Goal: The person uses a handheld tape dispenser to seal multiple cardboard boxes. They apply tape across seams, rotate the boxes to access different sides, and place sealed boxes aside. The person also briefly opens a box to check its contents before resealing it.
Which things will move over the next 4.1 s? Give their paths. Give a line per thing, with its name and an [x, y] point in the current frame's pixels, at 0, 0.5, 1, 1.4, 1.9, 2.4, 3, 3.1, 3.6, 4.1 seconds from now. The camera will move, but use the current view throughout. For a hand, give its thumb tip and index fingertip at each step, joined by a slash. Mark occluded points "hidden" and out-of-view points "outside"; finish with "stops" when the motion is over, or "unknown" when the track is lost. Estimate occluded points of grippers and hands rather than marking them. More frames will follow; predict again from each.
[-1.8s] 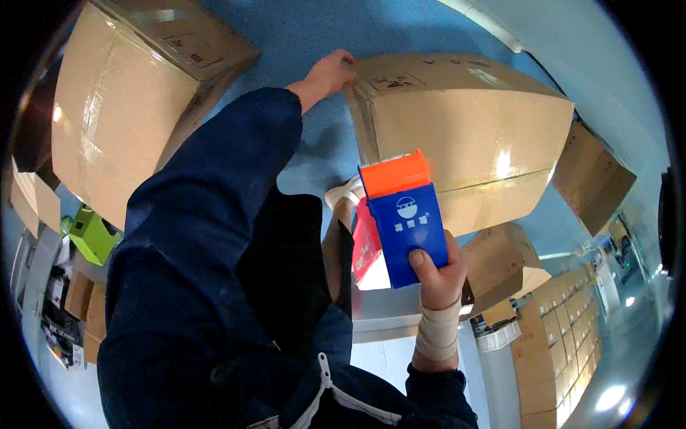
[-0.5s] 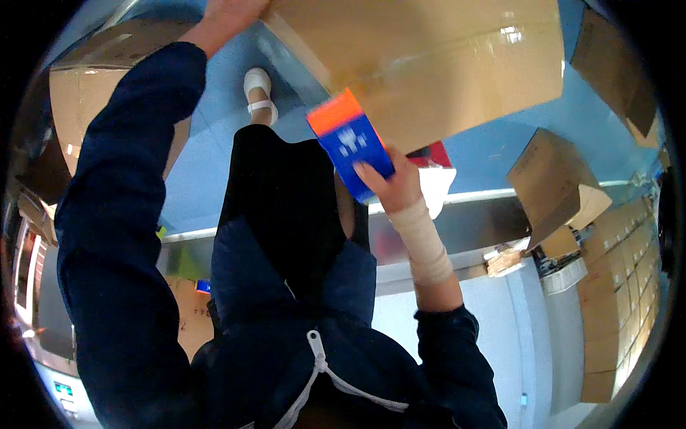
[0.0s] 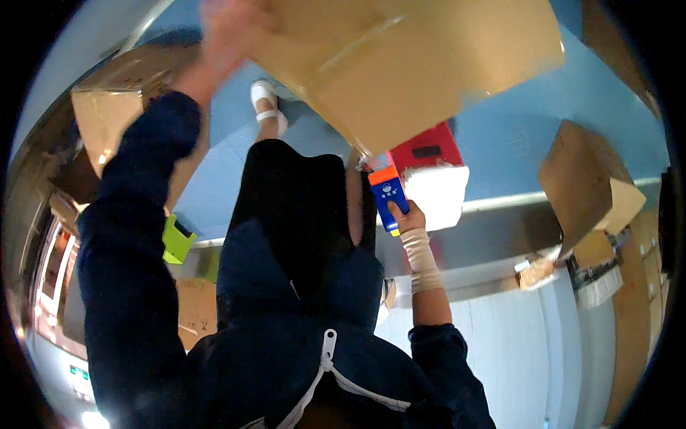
blue and orange tape dispenser: [389, 197] [382, 185] [397, 170] [468, 32] [397, 18] stops
large taped cardboard box: [402, 54] [397, 37] [368, 13] [354, 3] stops
left hand: [260, 20]/[257, 7] [396, 151]/[412, 138] [316, 126]/[329, 113] [301, 143]/[301, 136] [285, 110]/[264, 98] [279, 115]/[255, 96] [269, 110]/[261, 114] [266, 110]/[263, 113] [284, 109]/[284, 116] outside
right hand: [389, 204]/[399, 205] [371, 177]/[390, 179] [397, 166]/[403, 171] [459, 67]/[475, 63] outside outside outside outside outside outside

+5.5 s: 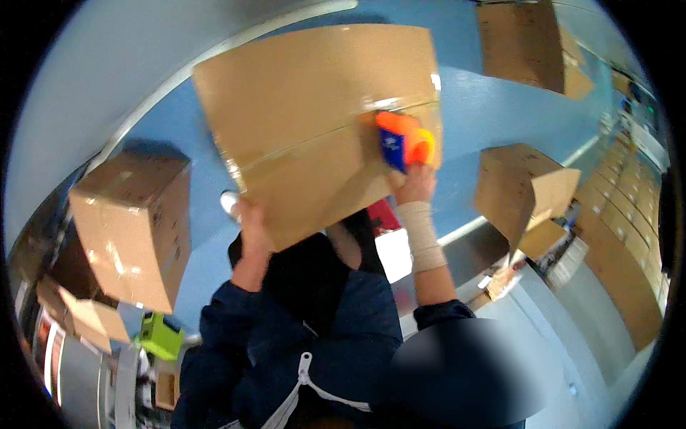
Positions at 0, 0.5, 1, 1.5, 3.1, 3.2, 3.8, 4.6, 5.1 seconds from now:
blue and orange tape dispenser: [403, 143] [533, 185] [515, 236] [476, 218] [555, 155] [557, 152] [545, 116] [505, 203] [490, 197]
large taped cardboard box: [322, 131] [428, 111] [488, 107] [467, 99] stops
left hand: [265, 202]/[255, 187] [420, 187]/[439, 167] [474, 147]/[489, 132] [501, 111]/[501, 110] [548, 27]/[539, 25] [543, 20]/[535, 18] [494, 9]/[487, 1] [508, 188]/[515, 190] [499, 185]/[507, 185]
right hand: [394, 174]/[416, 166] [522, 194]/[520, 192] [502, 245]/[502, 243] [476, 230]/[471, 231] [566, 173]/[553, 171] [569, 167]/[555, 164] [558, 125]/[540, 124] [511, 212]/[503, 212] [496, 200]/[490, 208]

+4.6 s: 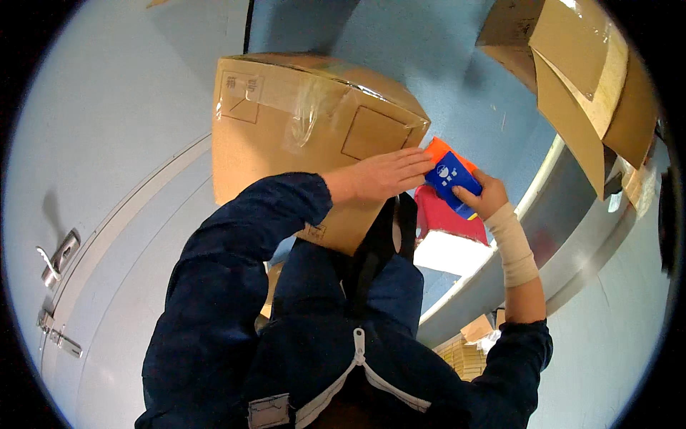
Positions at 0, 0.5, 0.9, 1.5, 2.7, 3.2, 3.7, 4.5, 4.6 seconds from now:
blue and orange tape dispenser: [451, 177] [444, 174] [451, 176] [318, 196] [274, 130] [445, 201] [441, 197] [426, 174] [429, 173]
left hand: [404, 186]/[421, 176] [408, 179]/[427, 161] [394, 168]/[408, 140] [269, 169]/[293, 164] [227, 79]/[234, 78] [240, 108]/[234, 95] [382, 198]/[402, 187] [402, 186]/[411, 174] [408, 175]/[414, 164]
right hand: [456, 191]/[468, 181] [438, 182]/[457, 184] [445, 180]/[462, 185] [334, 228]/[350, 205] [269, 137]/[305, 128] [445, 216]/[460, 209] [449, 217]/[465, 209] [407, 178]/[423, 178] [416, 177]/[432, 182]

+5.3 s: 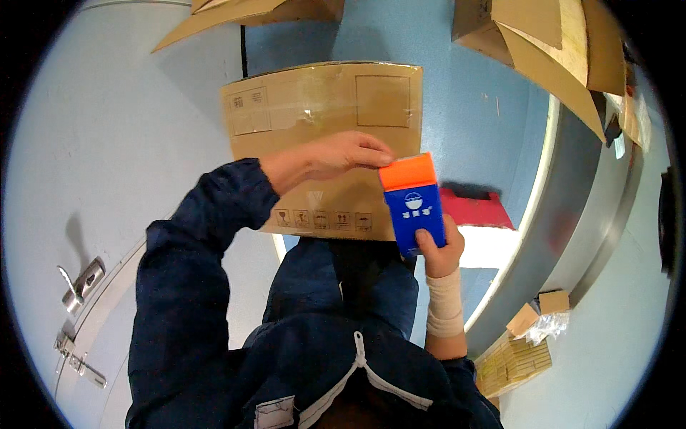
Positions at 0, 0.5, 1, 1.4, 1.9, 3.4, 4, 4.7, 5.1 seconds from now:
blue and orange tape dispenser: [413, 203] [345, 196] [337, 139] [341, 139] [346, 278] [350, 183] [335, 134] [349, 253] [341, 244]
left hand: [390, 156]/[397, 157] [317, 65]/[319, 68] [338, 53]/[338, 46] [307, 68]/[307, 53] [334, 188]/[343, 178] [332, 22]/[331, 29] [366, 41]/[356, 48] [374, 102]/[379, 75] [361, 235]/[373, 212]
right hand: [419, 229]/[428, 217] [340, 219]/[356, 209] [333, 154]/[340, 152] [336, 149]/[347, 151] [343, 282]/[351, 281] [343, 207]/[357, 200] [350, 155]/[362, 157] [345, 256]/[351, 262] [341, 233]/[353, 240]

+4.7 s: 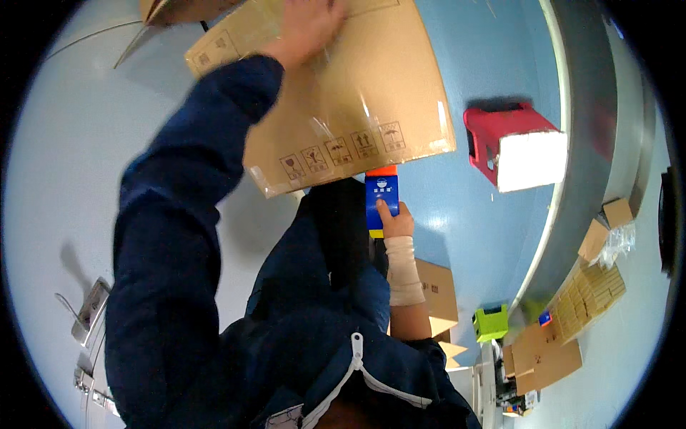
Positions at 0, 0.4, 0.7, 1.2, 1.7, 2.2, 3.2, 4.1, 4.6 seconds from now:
blue and orange tape dispenser: [382, 197] [371, 191] [443, 218] [494, 180] [388, 81] [340, 65] [310, 13] [467, 14] [433, 21]
left hand: [337, 6]/outside [387, 163]/[389, 127] [327, 62]/[300, 33] [322, 35]/[299, 7] [327, 61]/[347, 61] [279, 68]/[290, 67] [207, 85]/[191, 76] [421, 29]/[422, 12] [408, 33]/[394, 21]
right hand: [378, 202]/[388, 208] [365, 178]/[383, 184] [435, 214]/[446, 224] [492, 188]/[500, 198] [422, 110]/[437, 88] [374, 75]/[395, 47] [317, 10]/outside [487, 19]/[491, 15] [425, 25]/[437, 26]

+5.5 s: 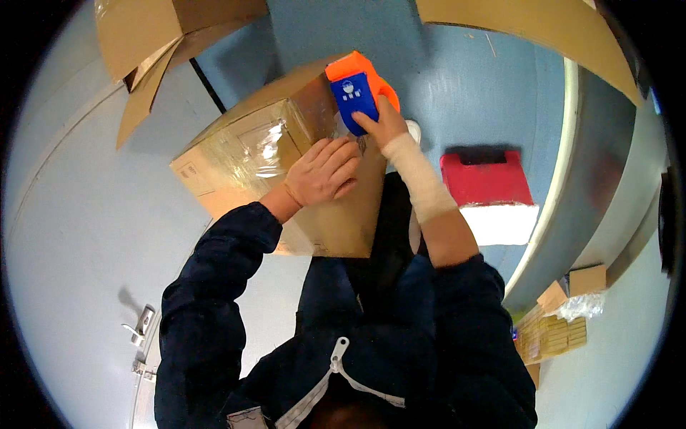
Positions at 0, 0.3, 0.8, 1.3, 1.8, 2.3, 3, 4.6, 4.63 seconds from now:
blue and orange tape dispenser: [360, 93] [387, 105] [382, 91] [459, 169] [437, 148] [419, 195] [444, 244] [387, 196] [387, 197]
large taped cardboard box: [292, 163] [292, 163] [292, 163] [292, 163] [314, 162] [314, 176] [342, 206] [336, 215] [335, 216]
left hand: [354, 178]/[356, 157] [356, 174]/[361, 154] [356, 169]/[360, 147] [343, 146]/[345, 120] [182, 149]/[182, 147] [194, 167]/[197, 154] [272, 269]/[274, 260] [326, 194]/[321, 189] [326, 194]/[320, 188]
right hand: [353, 116]/[371, 105] [374, 122]/[392, 115] [374, 114]/[392, 108] [451, 183]/[457, 180] [429, 175]/[441, 163] [412, 211]/[431, 201] [441, 258]/[448, 248] [393, 216]/[404, 208] [392, 216]/[403, 209]

